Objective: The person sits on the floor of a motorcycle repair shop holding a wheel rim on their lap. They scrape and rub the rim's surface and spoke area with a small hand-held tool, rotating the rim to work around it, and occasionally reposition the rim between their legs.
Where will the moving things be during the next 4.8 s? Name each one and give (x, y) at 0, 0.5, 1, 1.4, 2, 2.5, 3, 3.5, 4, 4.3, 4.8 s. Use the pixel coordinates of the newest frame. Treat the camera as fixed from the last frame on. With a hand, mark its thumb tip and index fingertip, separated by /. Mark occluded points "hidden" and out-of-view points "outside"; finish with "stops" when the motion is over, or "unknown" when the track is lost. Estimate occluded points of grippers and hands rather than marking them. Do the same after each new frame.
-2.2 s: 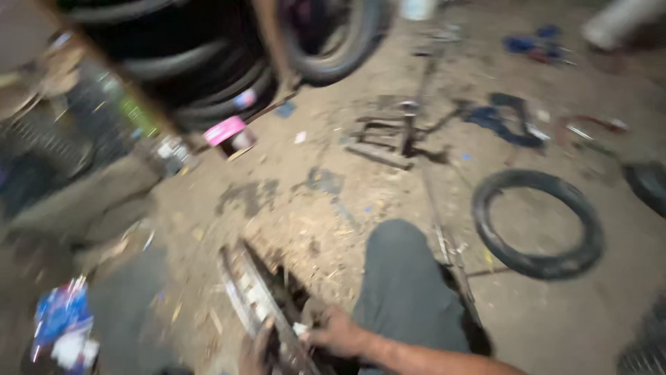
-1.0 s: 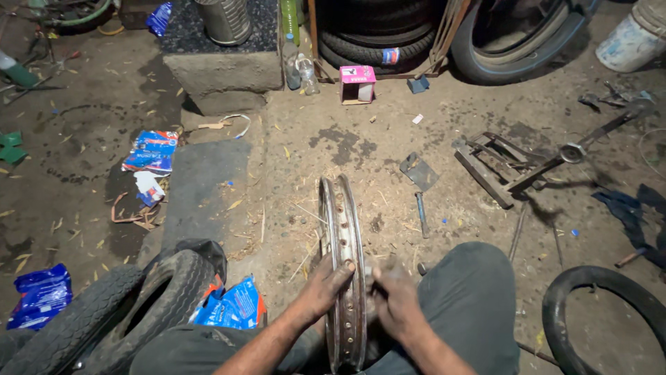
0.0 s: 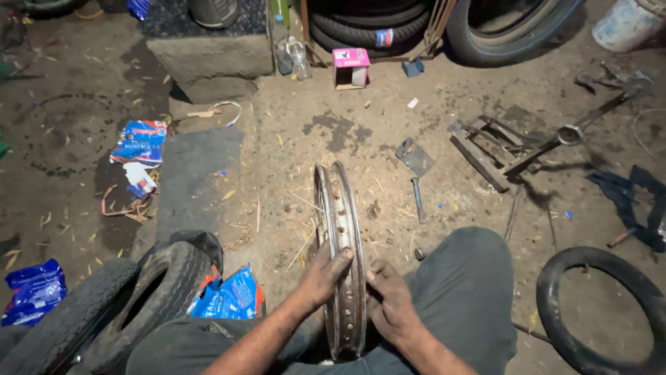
left hand: (348, 253)/(343, 236) (349, 256)/(343, 234) (350, 259)/(348, 244) (344, 260)/(352, 240) (355, 254)/(359, 245) (353, 262)/(358, 251) (352, 258)/(356, 249) (357, 260)/(361, 245) (356, 257)/(359, 244) (354, 260)/(358, 246) (355, 263)/(361, 251)
right hand: (375, 269)/(376, 270) (374, 254)/(372, 257) (364, 226)/(361, 230) (377, 234)/(377, 242) (382, 231)/(380, 235) (377, 233)/(374, 239) (374, 234)/(372, 241) stops

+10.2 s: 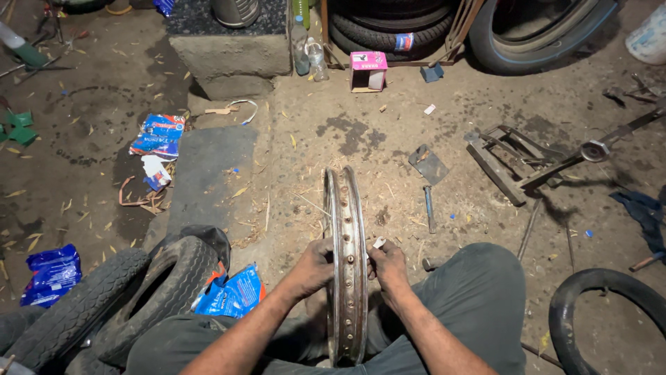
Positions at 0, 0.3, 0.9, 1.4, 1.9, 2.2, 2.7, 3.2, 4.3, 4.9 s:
left hand: (351, 263)/(357, 253) (352, 262)/(358, 251) (345, 265)/(355, 255) (353, 267)/(360, 249) (350, 267)/(357, 251) (321, 237)/(316, 228) (356, 266)/(351, 250) (361, 265)/(348, 249) (360, 268)/(353, 251) (360, 266)/(354, 246)

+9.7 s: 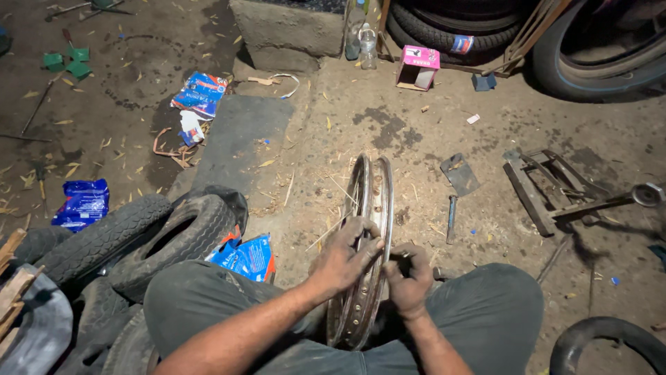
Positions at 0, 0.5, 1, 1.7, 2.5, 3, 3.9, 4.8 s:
metal spoked wheel rim: (364, 253) (363, 253) (364, 253) (378, 228) (382, 240) (375, 253) (359, 236) (360, 225)
small flat metal tool: (402, 265) (408, 251) hidden hidden hidden hidden (389, 213) (371, 235)
left hand: (379, 244)/(374, 235) (384, 248)/(382, 240) (379, 245)/(377, 241) (377, 243)/(372, 220) (382, 243)/(364, 209) (374, 278)/(370, 277) (361, 218)/(348, 222) (365, 211)/(361, 210)
right hand: (385, 260)/(395, 253) (424, 231)/(430, 235) (375, 259)/(386, 245) (410, 212)/(415, 214) (434, 210)/(440, 209) (422, 222)/(427, 221) (388, 206)/(384, 212) (373, 237)/(371, 236)

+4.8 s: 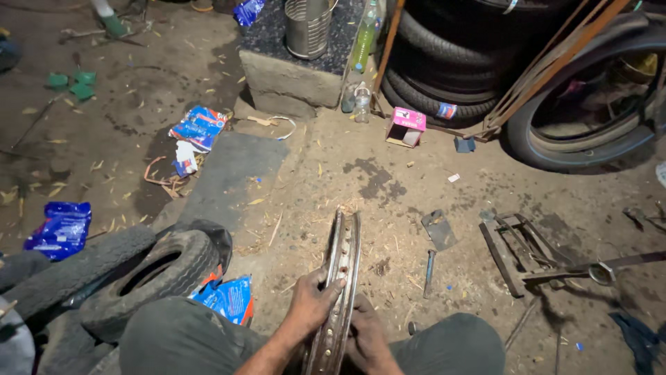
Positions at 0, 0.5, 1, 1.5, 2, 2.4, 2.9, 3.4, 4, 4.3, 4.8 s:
metal spoked wheel rim: (337, 294) (313, 289) (323, 260) (330, 293) (326, 295) (326, 300) (330, 295) (327, 294) (331, 292) (324, 298) (321, 297)
small flat metal tool: (347, 303) (337, 314) (349, 292) (360, 269) hidden hidden hidden hidden hidden hidden hidden
left hand: (342, 282)/(339, 279) (314, 284)/(311, 284) (321, 277)/(321, 271) (332, 286)/(327, 283) (332, 283)/(330, 281) (336, 282)/(328, 275) (348, 273)/(342, 271) (350, 274)/(344, 272) (348, 272)/(339, 266) (344, 277)/(342, 274) (340, 275)/(338, 271)
right hand: (348, 306)/(346, 304) (347, 299)/(343, 303) (351, 217)/(343, 225) (349, 274)/(358, 264) (348, 313)/(343, 314) (361, 274)/(360, 273) (369, 256)/(368, 253) (347, 319)/(351, 293) (369, 259)/(367, 256) (346, 337)/(346, 316) (352, 313)/(355, 286)

